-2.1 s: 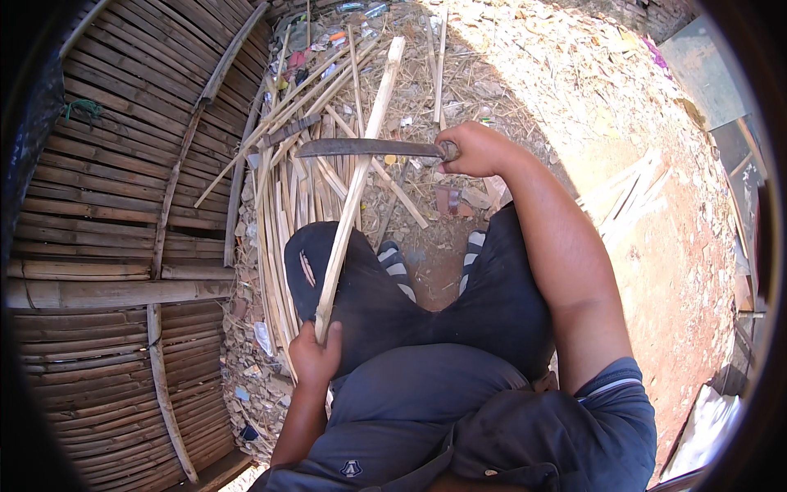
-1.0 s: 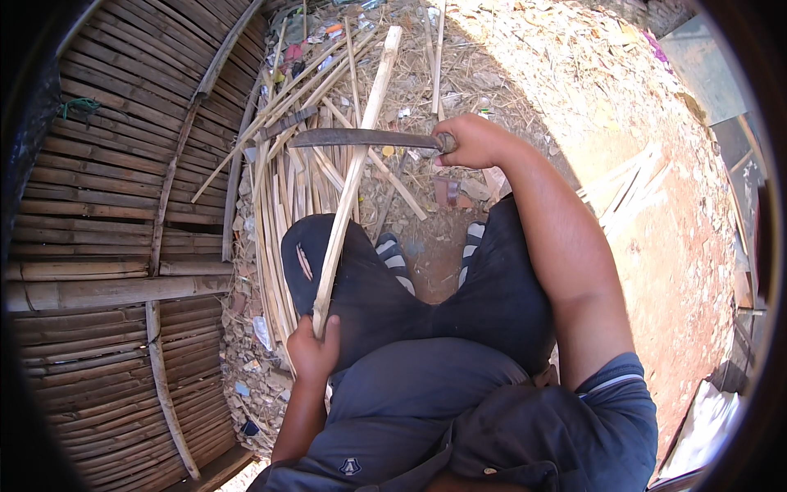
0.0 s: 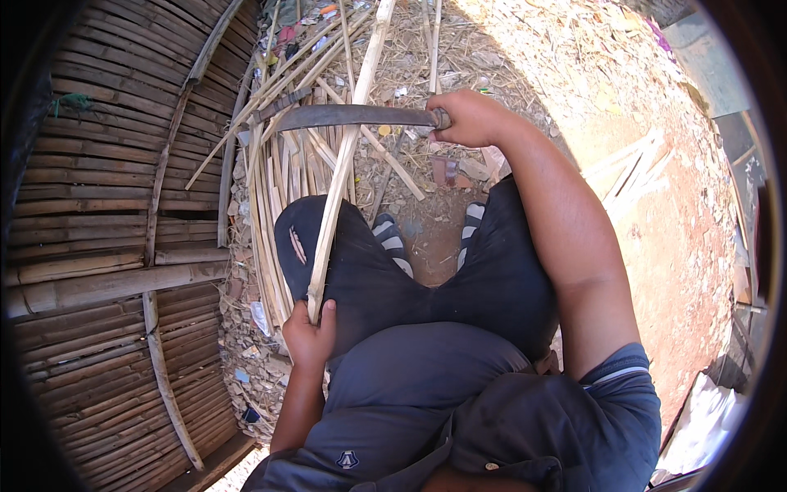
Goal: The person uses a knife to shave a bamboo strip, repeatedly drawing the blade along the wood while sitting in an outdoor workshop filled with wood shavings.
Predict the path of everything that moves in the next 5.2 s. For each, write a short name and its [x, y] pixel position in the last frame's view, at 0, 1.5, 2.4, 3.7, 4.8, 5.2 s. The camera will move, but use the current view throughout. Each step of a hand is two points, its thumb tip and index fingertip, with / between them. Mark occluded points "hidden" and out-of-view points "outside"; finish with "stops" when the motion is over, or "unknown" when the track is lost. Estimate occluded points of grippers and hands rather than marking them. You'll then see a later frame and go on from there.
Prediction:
long steel machete knife: [362, 114] [378, 122] [346, 133] [352, 192] [351, 179] [366, 114]
long pale bamboo strip: [346, 154] [365, 165] [342, 170] [357, 159] [363, 151] [360, 148]
left hand: [331, 301]/[317, 316] [337, 312]/[319, 322] [339, 326]/[322, 336] [341, 309]/[322, 324] [340, 295]/[320, 313] [341, 294]/[323, 312]
right hand: [433, 141]/[432, 117] [466, 144]/[465, 125] [446, 138]/[435, 116] [434, 159]/[430, 143] [435, 148]/[432, 137] [447, 120]/[446, 110]

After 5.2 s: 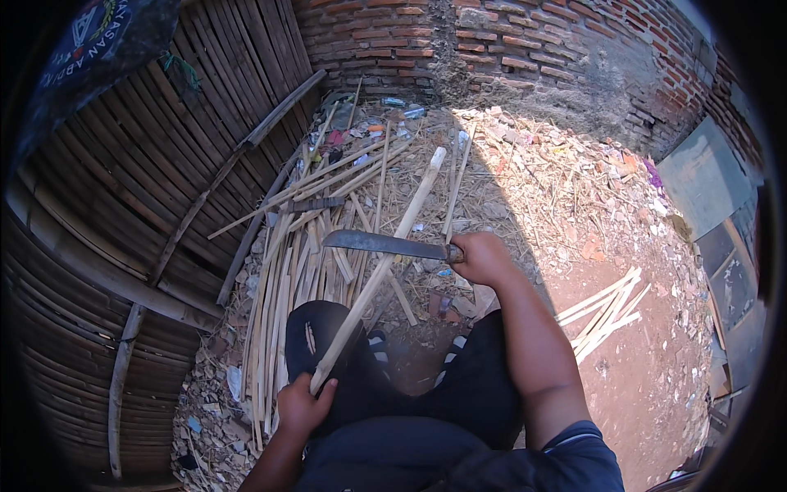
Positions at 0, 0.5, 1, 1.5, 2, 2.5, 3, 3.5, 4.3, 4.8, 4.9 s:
long steel machete knife: [393, 245] [367, 290] [365, 291] [376, 264] [391, 242] [384, 249] [368, 285] [378, 255] [376, 269] stops
right hand: [453, 264]/[454, 256] [433, 286]/[430, 274] [432, 289]/[430, 276] [438, 277]/[438, 264] [449, 266]/[450, 254] [442, 271]/[442, 257] [433, 284]/[430, 271] [436, 275]/[438, 262] [437, 281]/[435, 269] stops

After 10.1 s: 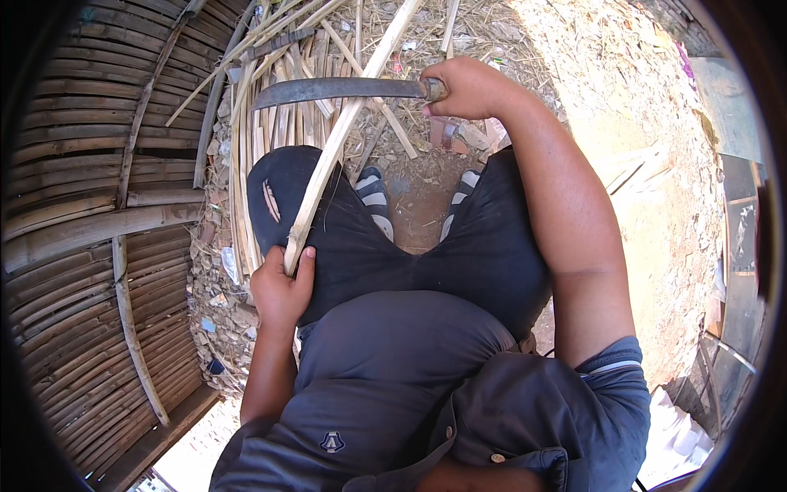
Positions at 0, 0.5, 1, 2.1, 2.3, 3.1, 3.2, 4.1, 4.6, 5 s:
long steel machete knife: [349, 87] [349, 88] [346, 74] outside outside [385, 0] [359, 41] [336, 90] [333, 100] [328, 110]
long pale bamboo strip: [348, 112] [348, 113] [352, 102] [346, 96] [340, 88] [323, 83] [324, 83] [316, 82] [312, 81] [305, 76]
left hand: [310, 248]/[293, 266] [310, 249]/[291, 266] [310, 250]/[292, 268] [307, 246]/[291, 268] [304, 247]/[290, 267] [302, 246]/[290, 267] [302, 246]/[290, 267] [299, 246]/[291, 266] [297, 245]/[289, 265] [292, 244]/[286, 267]
right hand: [428, 115]/[427, 89] [428, 115]/[424, 87] [435, 94]/[437, 78] [442, 55]/[467, 48] [444, 52]/[466, 43] [454, 59]/[463, 47] [447, 72]/[450, 56] [435, 93]/[434, 78] [431, 97]/[430, 82] [422, 104]/[419, 90]

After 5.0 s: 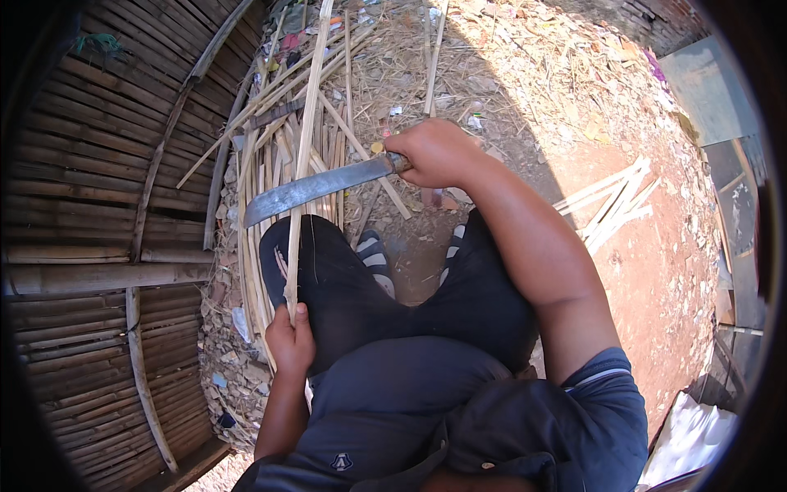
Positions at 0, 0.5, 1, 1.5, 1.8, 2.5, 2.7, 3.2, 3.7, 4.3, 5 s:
long steel machete knife: [326, 182] [326, 183] [327, 182] [326, 184] [323, 183] [327, 181] [324, 190] [326, 195] [333, 162] [341, 142] [339, 151]
long pale bamboo strip: [304, 151] [307, 151] [308, 154] [307, 152] [302, 148] [306, 149] [304, 150] [312, 152] [321, 149] [324, 158] [325, 159]
right hand: [406, 170]/[403, 158] [409, 171]/[403, 159] [409, 173]/[402, 159] [408, 174]/[401, 159] [404, 173]/[399, 161] [408, 171]/[401, 158] [408, 170]/[400, 158] [408, 173]/[405, 158] [415, 163]/[411, 147] [418, 155]/[414, 138] [412, 160]/[415, 144]

